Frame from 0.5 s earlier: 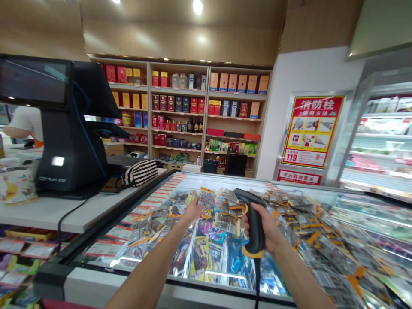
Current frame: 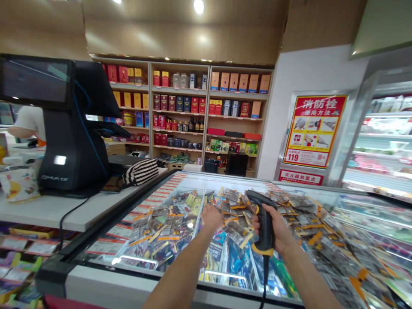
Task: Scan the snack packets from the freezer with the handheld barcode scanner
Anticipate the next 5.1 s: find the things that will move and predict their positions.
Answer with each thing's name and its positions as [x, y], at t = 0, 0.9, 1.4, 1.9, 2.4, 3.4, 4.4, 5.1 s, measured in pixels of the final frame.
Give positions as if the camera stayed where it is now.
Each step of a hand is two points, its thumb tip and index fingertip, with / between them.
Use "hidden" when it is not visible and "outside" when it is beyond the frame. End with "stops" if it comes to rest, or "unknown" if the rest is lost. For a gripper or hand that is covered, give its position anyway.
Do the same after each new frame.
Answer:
black and yellow barcode scanner: [265, 222] [246, 238] [249, 234] [267, 227] [254, 229] [242, 240] [246, 232] [250, 232]
clear snack packet with orange edge: hidden [192, 209] [208, 207] [234, 216] hidden hidden hidden hidden
clear snack packet with orange edge: hidden hidden hidden hidden [161, 213] [199, 198] hidden [206, 201]
left hand: [222, 213]/[215, 207] [192, 209]/[190, 208] [207, 203]/[206, 202] [240, 221]/[235, 217] [170, 207]/[165, 202] [199, 195]/[199, 194] unknown
right hand: [261, 206]/[256, 212] [242, 217]/[237, 224] [244, 214]/[240, 223] [264, 210]/[259, 215] [250, 212]/[247, 218] [237, 219]/[234, 230] [240, 212]/[236, 223] [244, 211]/[239, 220]

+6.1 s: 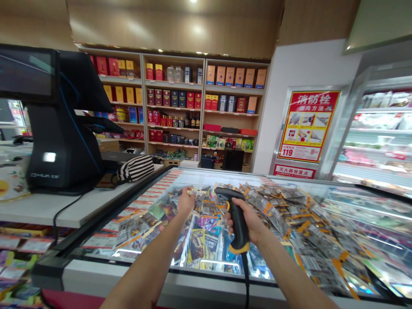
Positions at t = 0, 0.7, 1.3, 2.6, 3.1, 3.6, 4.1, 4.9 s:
black and yellow barcode scanner: [238, 219] [236, 221] [237, 219] [236, 218] [233, 225] [235, 227] [227, 226] [229, 225]
clear snack packet with orange edge: hidden hidden hidden hidden [189, 212] [191, 193] [192, 190] [191, 195]
right hand: [233, 199]/[227, 208] [231, 201]/[225, 210] [231, 199]/[226, 208] [231, 198]/[225, 206] [228, 205]/[225, 216] [230, 205]/[225, 216] [222, 204]/[219, 214] [219, 214]/[223, 225]

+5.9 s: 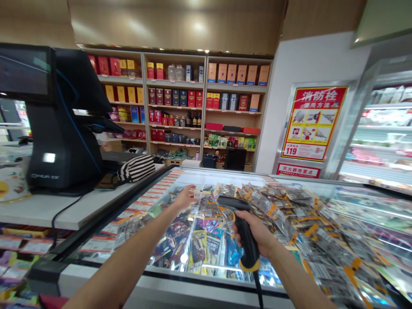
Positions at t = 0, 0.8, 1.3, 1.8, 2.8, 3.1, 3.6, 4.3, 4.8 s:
black and yellow barcode scanner: [244, 232] [257, 217] [273, 220] [254, 221] [231, 235] [229, 233] [241, 228] [274, 217] [258, 218]
clear snack packet with orange edge: [202, 200] [210, 206] hidden hidden hidden hidden hidden hidden hidden
clear snack packet with orange edge: hidden hidden hidden hidden [186, 201] [196, 206] [199, 203] hidden hidden
left hand: [199, 193]/[199, 192] [207, 198]/[205, 197] [210, 202]/[206, 198] [220, 200]/[214, 193] [184, 190]/[184, 190] [193, 191]/[194, 191] [192, 189]/[193, 188] [199, 199]/[197, 194] [170, 205]/[170, 205]
right hand: [236, 211]/[235, 221] [253, 201]/[249, 208] [268, 204]/[264, 210] [250, 205]/[246, 214] [224, 213]/[222, 230] [223, 211]/[219, 223] [236, 208]/[233, 220] [270, 201]/[268, 209] [253, 202]/[250, 210]

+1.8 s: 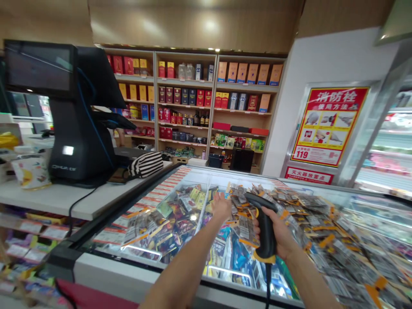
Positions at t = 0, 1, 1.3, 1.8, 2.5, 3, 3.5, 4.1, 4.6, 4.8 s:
black and yellow barcode scanner: [265, 227] [242, 239] [240, 237] [252, 233] [287, 223] [269, 224] [258, 237] [254, 245] [292, 226] [300, 229]
clear snack packet with orange edge: hidden [194, 201] [204, 206] [206, 203] hidden hidden hidden hidden hidden hidden
clear snack packet with orange edge: hidden hidden hidden hidden hidden [168, 218] [200, 196] [210, 195] [217, 195] [227, 194]
left hand: [228, 202]/[222, 194] [192, 189]/[191, 189] [201, 191]/[201, 191] [200, 188]/[200, 188] [207, 199]/[204, 194] [177, 203]/[177, 203] [202, 189]/[203, 189] unknown
right hand: [261, 210]/[257, 219] [234, 216]/[232, 233] [233, 214]/[229, 226] [247, 211]/[244, 224] [282, 207]/[280, 214] [265, 206]/[261, 215] [252, 214]/[249, 227] [246, 220]/[243, 237] [287, 208]/[283, 214] [296, 211]/[290, 216]

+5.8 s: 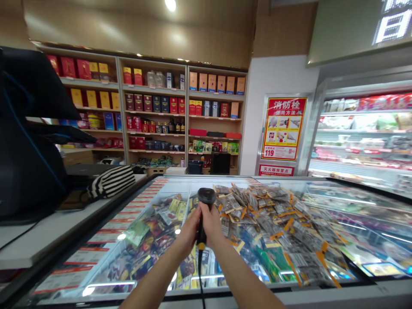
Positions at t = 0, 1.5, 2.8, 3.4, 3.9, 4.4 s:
black and yellow barcode scanner: [204, 216] [133, 178] [124, 224] [34, 208] [58, 207] [117, 209]
left hand: [200, 207]/[208, 208] [134, 170]/[144, 171] [135, 213]/[136, 218] [56, 200]/[64, 202] [84, 203]/[83, 211] unknown
right hand: [202, 202]/[200, 203] [206, 216]/[204, 207] [210, 196]/[208, 193] [213, 204]/[213, 201] [230, 210]/[230, 206] [224, 208]/[225, 204]

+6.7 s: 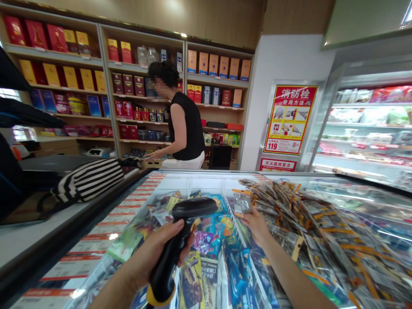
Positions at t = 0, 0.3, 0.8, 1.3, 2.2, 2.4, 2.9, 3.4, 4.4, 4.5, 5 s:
black and yellow barcode scanner: [177, 243] [177, 241] [172, 239] [171, 240] [128, 224] [127, 224] [145, 230] [158, 235] [175, 253] [176, 254] [179, 254]
clear snack packet with orange edge: [242, 203] [242, 202] [240, 203] [237, 205] [173, 207] [171, 213] stops
clear snack packet with orange edge: hidden hidden hidden hidden hidden hidden [256, 226] [234, 203] [242, 199] stops
left hand: [186, 221]/[196, 229] [186, 220]/[195, 228] [180, 218]/[191, 227] [179, 218]/[188, 227] [146, 205]/[145, 214] [144, 204]/[143, 213] [163, 212]/[161, 224] [174, 218]/[173, 232] [192, 239]/[189, 254] [193, 239]/[191, 254] [194, 242]/[192, 256]
right hand: [243, 214]/[241, 207] [243, 214]/[240, 207] [243, 214]/[241, 206] [242, 214]/[241, 208] [187, 202]/[189, 199] [191, 206]/[192, 202] [258, 236]/[254, 222] [241, 205]/[242, 203] [247, 197]/[246, 194] stops

